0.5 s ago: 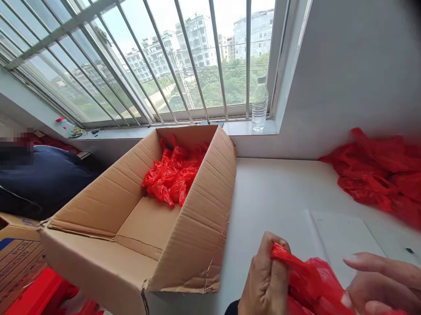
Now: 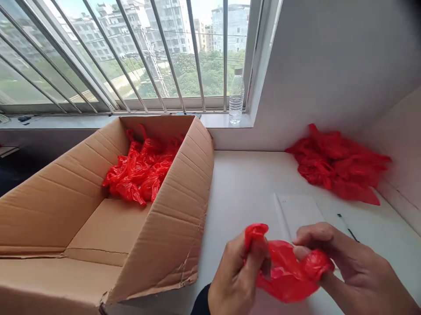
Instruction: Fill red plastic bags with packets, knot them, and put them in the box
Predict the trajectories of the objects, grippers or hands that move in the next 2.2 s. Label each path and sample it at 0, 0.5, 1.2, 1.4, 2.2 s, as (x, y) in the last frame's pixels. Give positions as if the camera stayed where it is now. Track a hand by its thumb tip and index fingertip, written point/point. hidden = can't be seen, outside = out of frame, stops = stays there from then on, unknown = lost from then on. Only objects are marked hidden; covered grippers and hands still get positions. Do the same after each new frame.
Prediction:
red plastic bag: (286, 270) (253, 241) (265, 239) (264, 245) (262, 249)
left hand: (262, 240)/(269, 263) (290, 259)/(282, 246) (274, 239)/(270, 245) (258, 239)/(266, 235) (234, 254)/(239, 230)
right hand: (300, 247)/(303, 250) (286, 256)/(275, 240) (273, 229)/(263, 222) (270, 219)/(258, 224) (285, 221)/(282, 228)

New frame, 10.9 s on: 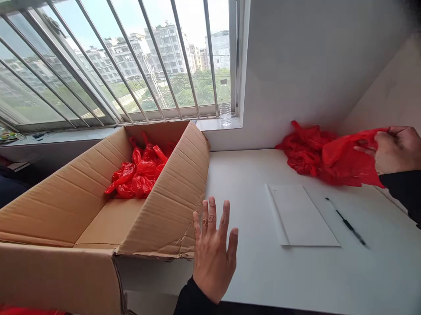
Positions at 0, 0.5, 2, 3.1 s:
red plastic bag: (347, 153) (270, 210) (251, 246) (249, 238)
left hand: (231, 229)/(228, 203) (207, 229)/(231, 220) (234, 241)/(231, 228) (221, 232)/(224, 227)
right hand: (372, 142)/(374, 137) (299, 191)/(294, 191) (269, 233)/(262, 232) (288, 225)/(287, 225)

